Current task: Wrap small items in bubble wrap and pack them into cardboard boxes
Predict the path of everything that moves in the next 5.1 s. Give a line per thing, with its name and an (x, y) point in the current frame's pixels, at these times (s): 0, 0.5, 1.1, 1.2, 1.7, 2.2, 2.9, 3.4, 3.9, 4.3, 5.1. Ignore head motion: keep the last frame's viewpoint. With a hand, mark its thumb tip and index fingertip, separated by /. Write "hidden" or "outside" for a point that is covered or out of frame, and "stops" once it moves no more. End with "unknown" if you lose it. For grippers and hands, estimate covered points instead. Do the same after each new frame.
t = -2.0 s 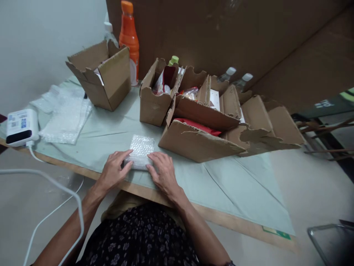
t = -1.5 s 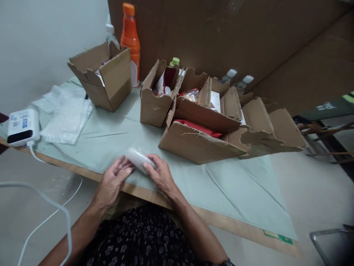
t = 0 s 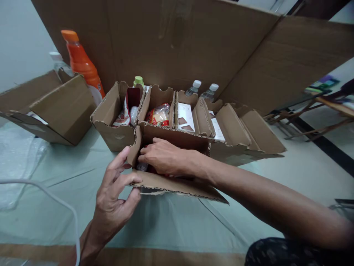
rolled bubble wrap: (142, 166) (146, 160) (71, 207) (82, 190) (15, 224) (53, 190) (81, 140) hidden hidden hidden hidden
cardboard box with red snack packets: (174, 170) (173, 164) (114, 196) (121, 184) (36, 208) (39, 175) (66, 129) (79, 116) stops
cardboard box with white and purple packs: (49, 109) (49, 109) (49, 109) (49, 109) (49, 109) (49, 109) (49, 109) (49, 109) (40, 107) outside (109, 199)
left hand: (136, 184)/(144, 180) (138, 181)/(122, 153) (95, 237)/(86, 224) (90, 229)/(82, 204) (37, 249)/(19, 232) (58, 235)/(29, 219) (94, 169)/(72, 151) (95, 175)/(95, 158) (61, 208)/(58, 194) (9, 227)/(7, 206) (78, 221)/(72, 204)
right hand: (149, 161)/(142, 166) (228, 187)/(228, 168) (169, 243)/(171, 207) unknown

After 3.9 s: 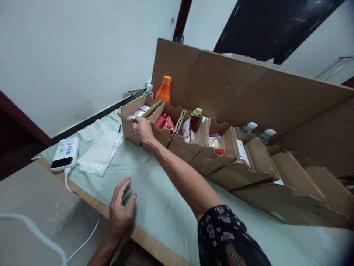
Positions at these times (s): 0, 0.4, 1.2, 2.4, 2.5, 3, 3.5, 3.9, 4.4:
cardboard box with white and purple packs: (138, 117) (127, 141) (179, 202) (219, 185) (219, 185) (219, 185) (219, 185) (219, 185) (216, 183)
long bubble wrap sheet: (102, 151) (102, 151) (102, 151) (102, 151) (106, 148) (132, 180) (203, 242) (197, 241) (198, 238)
left hand: (133, 193)/(130, 180) (111, 191)/(105, 176) (147, 209)/(140, 193) (108, 164)/(103, 155) (104, 162)/(101, 157) (150, 190)/(146, 194) (173, 233)/(177, 230) (179, 231)/(185, 230) (176, 187)/(170, 173)
right hand: (131, 123)/(127, 122) (132, 160)/(125, 159) (240, 264)/(236, 216) (223, 232)/(218, 222) (222, 231)/(217, 221) (200, 245)/(200, 216) (237, 253)/(237, 235) (210, 254)/(202, 242) (223, 213)/(222, 205)

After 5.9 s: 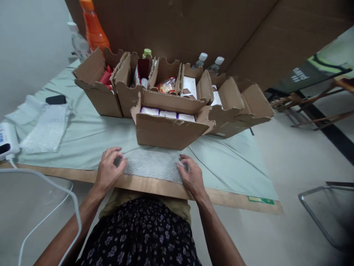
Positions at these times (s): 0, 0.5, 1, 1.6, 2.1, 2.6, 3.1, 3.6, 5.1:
cardboard box with white and purple packs: (170, 123) (170, 123) (170, 123) (170, 123) (170, 123) (170, 123) (169, 131) (183, 146) outside
long bubble wrap sheet: (152, 164) (152, 163) (170, 131) (177, 112) (181, 114) (176, 111) (169, 123) (182, 139) outside
left hand: (125, 158)/(122, 159) (129, 164)/(131, 160) (120, 123)/(125, 118) (159, 109)/(147, 119) (168, 115)/(164, 113) (134, 111)/(132, 95) (143, 137)/(136, 119) (148, 150)/(136, 124) (31, 140)/outside
right hand: (178, 163)/(179, 165) (177, 172)/(174, 163) (213, 151)/(210, 143) (203, 120)/(205, 128) (206, 114)/(205, 120) (235, 117)/(228, 116) (188, 148)/(195, 131) (202, 160)/(213, 140) (96, 123)/(96, 107)

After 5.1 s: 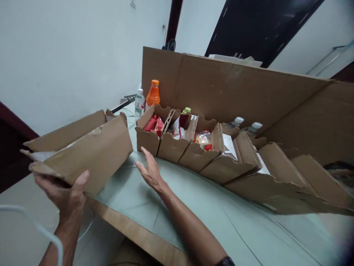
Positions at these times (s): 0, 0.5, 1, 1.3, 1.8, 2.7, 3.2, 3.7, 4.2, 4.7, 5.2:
cardboard box with white and purple packs: (83, 154) (124, 121) (129, 119) (129, 117) (129, 122) (129, 122) (129, 122) (129, 122) (129, 122) hidden hidden
long bubble wrap sheet: (43, 156) (127, 115) (133, 115) (132, 114) (131, 116) (131, 116) (131, 116) hidden hidden hidden hidden
stack of bubble wrap sheets: (94, 154) (94, 154) (94, 154) (94, 154) (96, 153) (86, 144) (100, 153) hidden hidden hidden hidden
left hand: (91, 172)/(40, 160) (131, 134)/(104, 123) (134, 135)/(110, 122) (136, 133)/(113, 120) (109, 151)/(109, 146) (99, 146)/(92, 143) (149, 179)/(148, 171) outside outside outside outside
right hand: (135, 162)/(139, 147) (143, 178)/(140, 167) (144, 177)/(140, 171) (144, 177)/(139, 171) (144, 175)/(140, 171) (143, 176)/(139, 172) (145, 194)/(144, 192) (311, 230)/(309, 218) outside outside (339, 260)/(333, 245)

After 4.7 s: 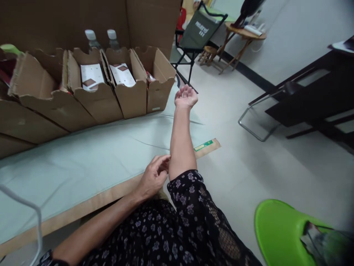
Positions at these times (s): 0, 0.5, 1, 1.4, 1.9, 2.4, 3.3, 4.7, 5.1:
left hand: (164, 171)/(171, 158) (164, 176)/(173, 168) (165, 179)/(174, 168) (166, 177)/(174, 171) (167, 173)/(175, 165) (165, 174)/(172, 168) (167, 176)/(175, 166) (174, 154)/(185, 150) (175, 149)/(185, 140)
right hand: (192, 90)/(189, 86) (187, 107)/(183, 102) (187, 108)/(184, 101) (186, 108)/(184, 101) (186, 107)/(183, 101) (186, 107)/(183, 100) (185, 106)/(181, 101) (205, 66)/(199, 64) (199, 79)/(194, 77)

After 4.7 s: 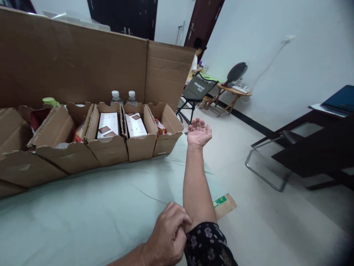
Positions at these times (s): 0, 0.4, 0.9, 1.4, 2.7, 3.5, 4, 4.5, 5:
left hand: (179, 223)/(193, 220) (180, 212)/(192, 203) (146, 216)/(153, 217) (135, 203)/(141, 205) (86, 228)/(90, 207) (107, 222)/(113, 209) (110, 219)/(115, 209) (109, 218)/(115, 209) (102, 218)/(98, 199)
right hand: (206, 124)/(201, 121) (201, 131)/(197, 129) (175, 116)/(174, 115) unknown

